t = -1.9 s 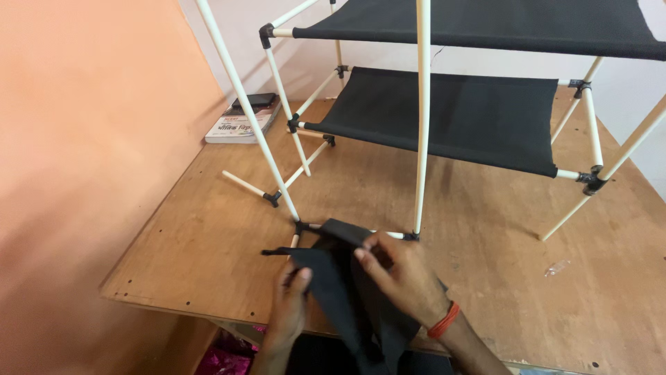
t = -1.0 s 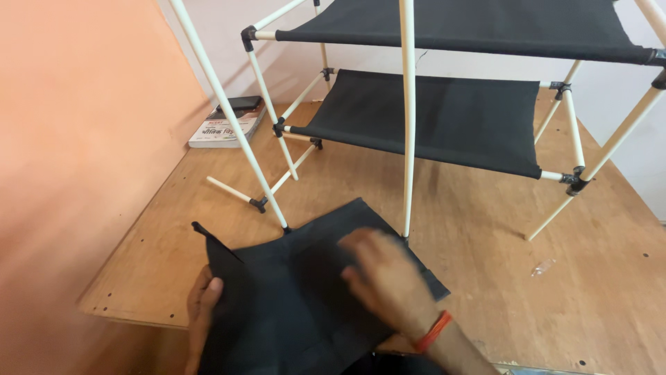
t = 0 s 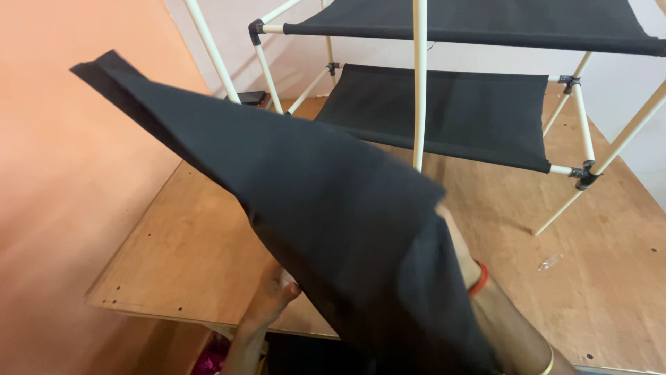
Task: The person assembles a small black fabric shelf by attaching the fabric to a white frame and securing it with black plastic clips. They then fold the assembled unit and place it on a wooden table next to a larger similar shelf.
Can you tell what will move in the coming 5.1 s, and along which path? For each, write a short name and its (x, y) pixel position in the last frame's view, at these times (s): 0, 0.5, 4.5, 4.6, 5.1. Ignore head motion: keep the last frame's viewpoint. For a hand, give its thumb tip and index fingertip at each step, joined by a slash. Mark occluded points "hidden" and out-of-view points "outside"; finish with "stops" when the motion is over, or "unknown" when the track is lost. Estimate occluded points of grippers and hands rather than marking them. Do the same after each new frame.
black fabric panel: (328, 214) (351, 246) outside outside outside
left hand: (294, 284)/(298, 249) (318, 305)/(316, 273) outside outside outside
right hand: (413, 198)/(391, 192) (417, 179)/(391, 178) outside outside outside

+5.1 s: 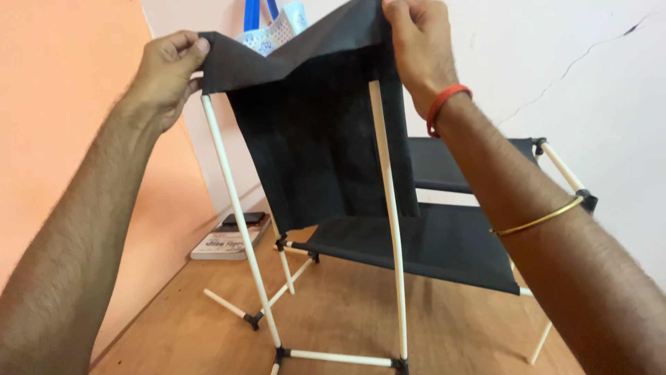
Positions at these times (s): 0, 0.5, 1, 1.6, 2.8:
right hand: outside/(401, 38) (393, 2)/(403, 44) (393, 10)/(404, 52) (394, 14)/(401, 54) (398, 9)/(406, 45)

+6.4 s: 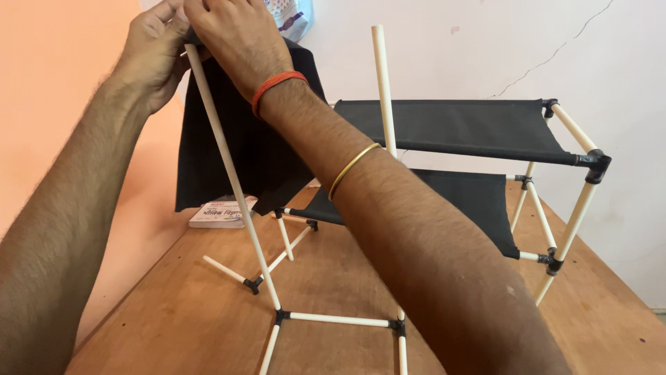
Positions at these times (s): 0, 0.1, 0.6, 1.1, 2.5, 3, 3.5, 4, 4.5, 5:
black fabric panel: (248, 135) (245, 138) (244, 138) (247, 144) (258, 140) (267, 134) (270, 172) (263, 135) (232, 121) (201, 125)
left hand: (188, 7)/(209, 11) (187, 9)/(208, 12) (190, 15)/(206, 15) (197, 41)/(198, 17) (192, 9)/outside (191, 23)/outside (207, 70)/(213, 81) (218, 111)/(224, 117) (238, 178)/(242, 183) (214, 72)/(221, 67)
right hand: (215, 30)/outside (215, 32)/(203, 5) (211, 44)/(206, 18) (216, 57)/(206, 44) (215, 97)/(219, 94) (218, 98)/(217, 90) (236, 101)/(237, 98) (229, 121)/(229, 152) (250, 175)/(254, 193) (235, 157)/(245, 178)

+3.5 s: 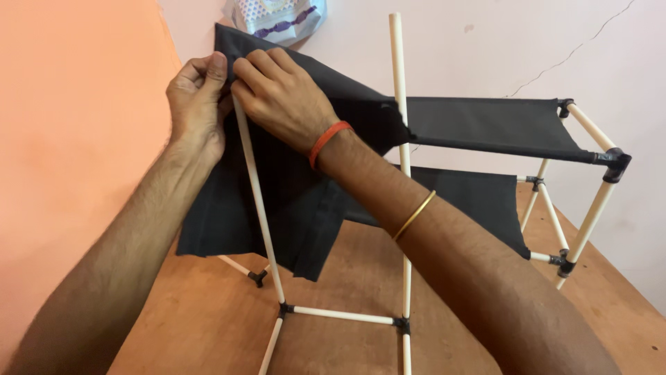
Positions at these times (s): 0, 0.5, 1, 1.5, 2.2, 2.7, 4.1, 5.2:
black fabric panel: (281, 161) (273, 124) (241, 108) (211, 112) (259, 45) (288, 88) (289, 116) (283, 111)
left hand: (218, 56)/(223, 67) (229, 98)/(234, 105) (247, 167)/(251, 172) (226, 57)/(232, 52) outside (226, 45)/(228, 37) (226, 45)/(237, 38) (226, 45)/(234, 38)
right hand: (247, 88)/(249, 85) (240, 109)/(239, 140) (260, 164)/(263, 183) (246, 146)/(255, 167) (372, 18)/(349, 25) outside outside outside

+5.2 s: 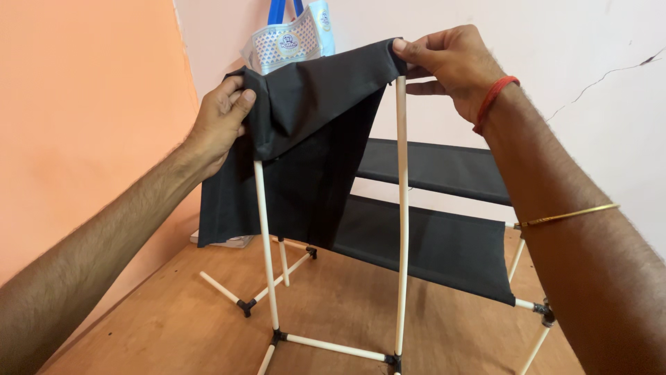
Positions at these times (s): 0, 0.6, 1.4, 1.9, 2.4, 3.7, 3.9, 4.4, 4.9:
black fabric panel: (295, 151) (293, 155) (299, 151) (291, 143) (284, 137) (282, 133) (282, 129) (278, 131) (285, 136)
left hand: (251, 92)/(258, 85) (250, 94)/(259, 89) (288, 101)/(249, 70) (387, 67)/(394, 48) (387, 64)/(385, 47) (386, 76)/(391, 53) stops
right hand: (397, 49)/(401, 65) (396, 50)/(400, 67) (400, 43)/(398, 64) (406, 37)/(398, 62) (405, 57)/(409, 55) (402, 62)/(407, 65) (407, 62)/(407, 65) (406, 63)/(410, 65) (407, 68)/(409, 68)

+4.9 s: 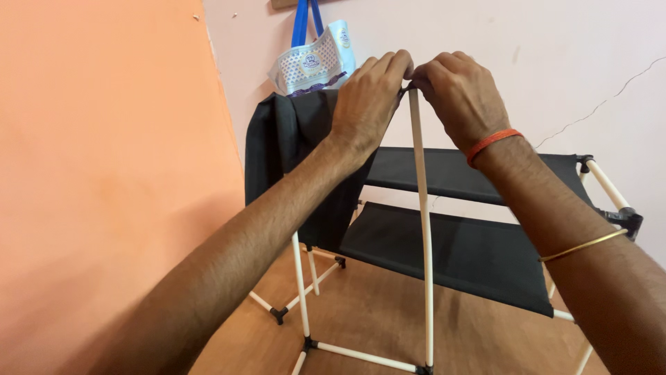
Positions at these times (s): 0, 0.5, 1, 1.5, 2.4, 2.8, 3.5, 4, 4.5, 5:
black fabric panel: (307, 151) (307, 158) (308, 161) (301, 163) (307, 164) (309, 166) (310, 164) (310, 165) (316, 165) (331, 164)
left hand: (400, 88)/(404, 72) (399, 91)/(402, 74) (406, 108)/(411, 103) (401, 94)/(408, 96) (405, 103)/(413, 98) (405, 112)/(411, 107) (396, 106)/(412, 119) (399, 118)/(411, 126) (391, 155)/(405, 160) (280, 159)/(276, 144)
right hand: (420, 80)/(422, 80) (420, 87)/(422, 83) (419, 84)/(420, 81) (413, 91)/(414, 86) (422, 87)/(422, 89) (420, 101)/(428, 103) (422, 108)/(422, 107) (424, 97)/(420, 118) (414, 112)/(404, 133) (417, 116)/(413, 149)

